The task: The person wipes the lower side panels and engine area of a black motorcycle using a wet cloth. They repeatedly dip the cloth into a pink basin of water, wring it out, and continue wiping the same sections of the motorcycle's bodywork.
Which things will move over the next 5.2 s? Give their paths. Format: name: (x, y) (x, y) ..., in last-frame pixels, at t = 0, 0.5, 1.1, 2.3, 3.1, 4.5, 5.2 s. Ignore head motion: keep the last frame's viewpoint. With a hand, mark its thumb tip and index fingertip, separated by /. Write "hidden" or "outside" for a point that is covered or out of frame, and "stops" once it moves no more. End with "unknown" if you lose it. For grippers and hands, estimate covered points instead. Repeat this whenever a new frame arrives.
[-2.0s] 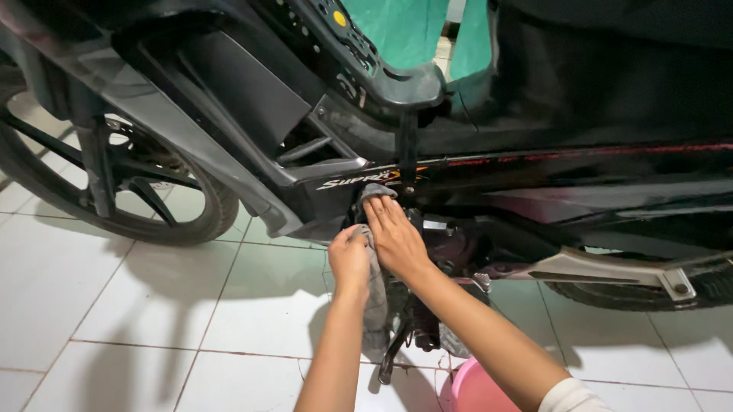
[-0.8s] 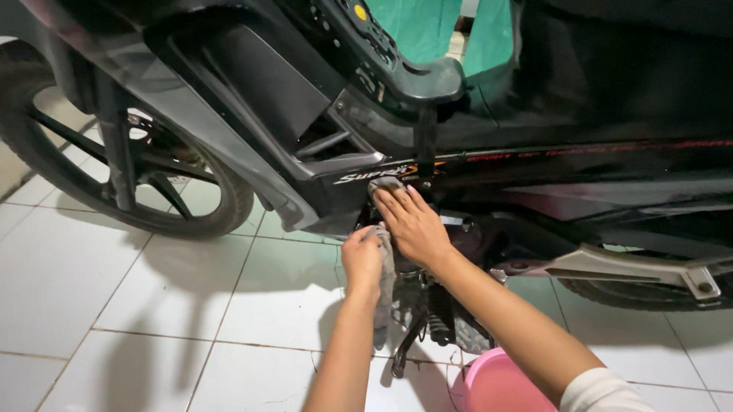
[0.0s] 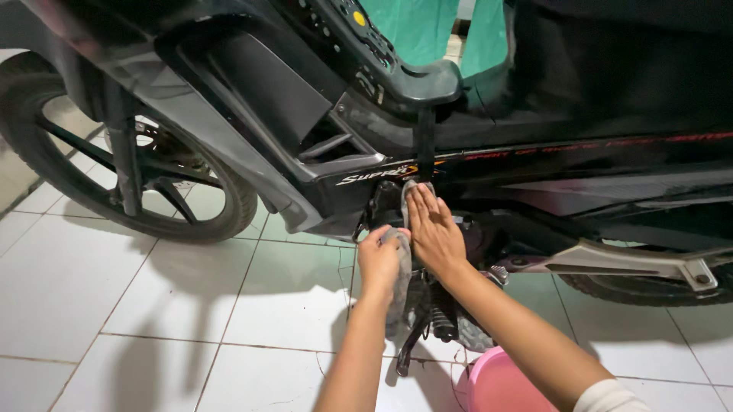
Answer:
grey cloth: (402, 246) (407, 250) (392, 246) (385, 259) (424, 283) (421, 251) (425, 255)
left hand: (396, 238)/(390, 226) (399, 251)/(396, 239) (391, 248)/(389, 238) (415, 278)/(418, 281) (415, 267)/(420, 272) (422, 256)/(411, 243) (425, 253)/(420, 242)
right hand: (398, 226)/(412, 188) (419, 236)/(409, 206) (403, 236)/(389, 216) (392, 257)/(367, 237) (436, 257)/(397, 259) (445, 240)/(437, 225) (441, 261)/(439, 254)

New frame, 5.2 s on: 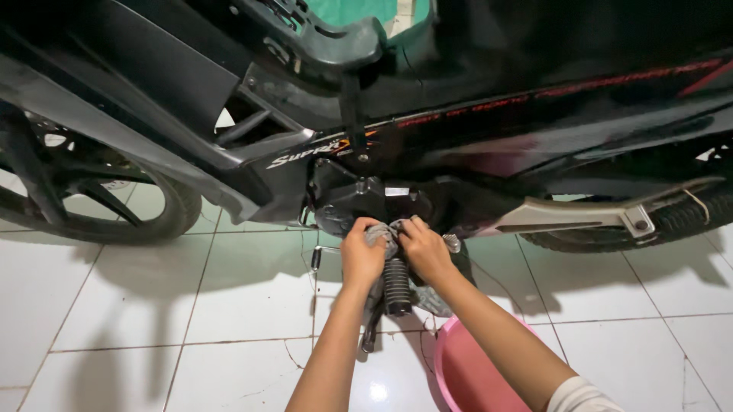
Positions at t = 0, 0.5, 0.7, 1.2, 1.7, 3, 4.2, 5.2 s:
grey cloth: (384, 237) (394, 227) (396, 229) (384, 241) (376, 248) (362, 291) (368, 252) (386, 258)
left hand: (383, 236)/(377, 225) (387, 229)/(385, 219) (391, 229)/(388, 218) (370, 247)/(372, 239) (366, 254)/(362, 248) (358, 259)/(354, 265) (363, 245)/(375, 250) (370, 255)/(365, 251)
right hand: (401, 241)/(399, 235) (425, 210)/(417, 195) (423, 205)/(423, 197) (412, 235)/(412, 230) (395, 231)/(390, 226) (386, 250)/(386, 245) (371, 238)/(358, 233) (412, 247)/(397, 234)

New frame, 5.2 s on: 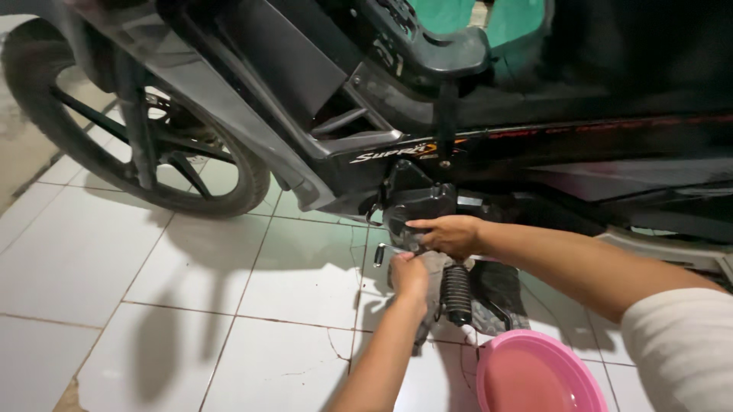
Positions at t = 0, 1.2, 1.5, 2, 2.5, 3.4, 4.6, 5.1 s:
grey cloth: (431, 265) (407, 236) (400, 233) (387, 176) (393, 191) (404, 200) (399, 201) (388, 196)
left hand: (416, 260)/(411, 256) (394, 237)/(394, 233) (405, 236)/(390, 225) (403, 207)/(385, 180) (408, 217)/(387, 194) (397, 222)/(379, 199) (383, 234)/(381, 213) (386, 233)/(382, 218)
right hand: (459, 259)/(445, 243) (415, 222)/(390, 203) (419, 226)/(395, 204) (403, 195)/(398, 167) (411, 221)/(408, 184) (414, 227)/(423, 192) (421, 209)/(420, 189) (411, 205)/(396, 176)

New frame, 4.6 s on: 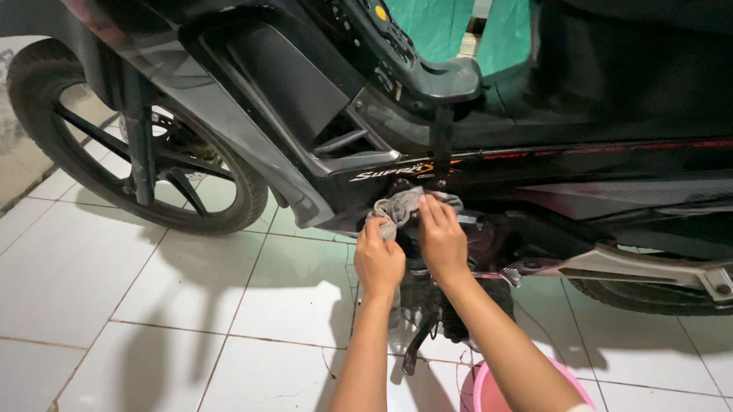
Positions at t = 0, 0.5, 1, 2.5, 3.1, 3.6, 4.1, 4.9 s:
grey cloth: (401, 209) (390, 205) (374, 216) (443, 183) (431, 198) (384, 196) stops
left hand: (385, 241)/(383, 221) (387, 241)/(383, 226) (369, 242)/(362, 229) (426, 205)/(417, 174) (424, 222)/(417, 189) (381, 223)/(369, 190) (383, 224)/(376, 192) (381, 221)/(371, 189)
right hand: (422, 218)/(422, 199) (412, 214)/(399, 185) (388, 229)/(393, 221) (463, 164)/(466, 126) (463, 196)/(453, 169) (403, 181)/(396, 161) (401, 178)/(396, 162) (398, 189)/(393, 160)

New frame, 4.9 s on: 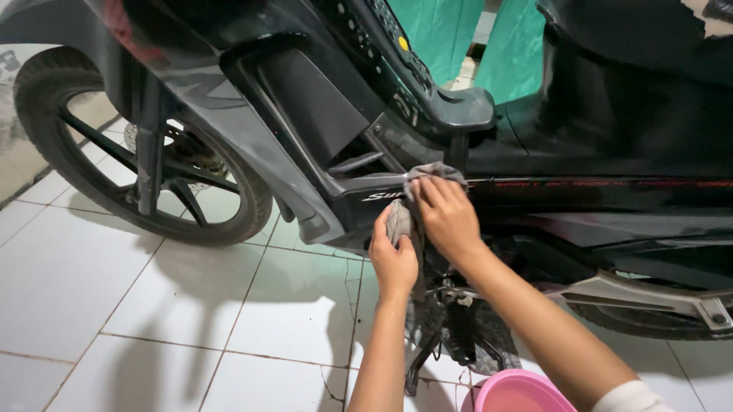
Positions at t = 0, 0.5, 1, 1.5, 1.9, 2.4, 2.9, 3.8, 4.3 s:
grey cloth: (403, 217) (390, 217) (381, 219) (381, 217) (385, 219) (383, 224) (370, 227) stops
left hand: (399, 238)/(390, 206) (388, 236)/(379, 206) (380, 236)/(369, 204) (379, 235)/(368, 204) (379, 235)/(368, 204) (377, 237)/(364, 207) (370, 240)/(358, 215) stops
right hand: (418, 207)/(415, 178) (404, 202)/(399, 179) (398, 206)/(393, 182) (396, 206)/(391, 180) (403, 209)/(397, 185) (397, 212)/(387, 182) (378, 221)/(361, 193) (376, 221)/(364, 194) (383, 227)/(372, 200)

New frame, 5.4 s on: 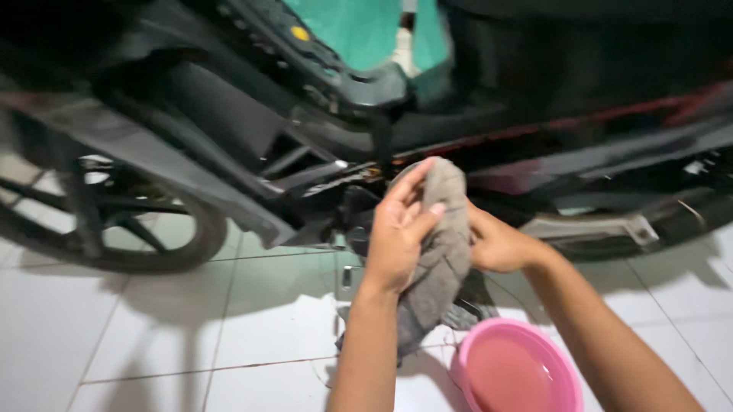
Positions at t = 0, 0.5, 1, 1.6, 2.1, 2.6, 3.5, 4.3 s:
grey cloth: (438, 246) (481, 286) (472, 358) (472, 358) (472, 358) (472, 358) (342, 353) (349, 353)
pink plastic basin: (515, 372) (515, 372) (506, 366) (475, 377) (379, 398) (341, 386) (338, 373) (338, 373)
left hand: (443, 208)/(434, 160) (462, 264)/(476, 245) (452, 356)/(431, 340) (412, 373)/(400, 347) (321, 383)/(313, 358) (294, 359)/(294, 335) (328, 373)/(338, 348) (334, 358)/(337, 365)
right hand: (440, 254)/(427, 191) (496, 287)/(478, 261) (498, 326)/(502, 307) (485, 321)/(484, 317) (411, 347)/(410, 329) (384, 374)/(391, 362) (330, 361)/(333, 350) (337, 396)/(329, 361)

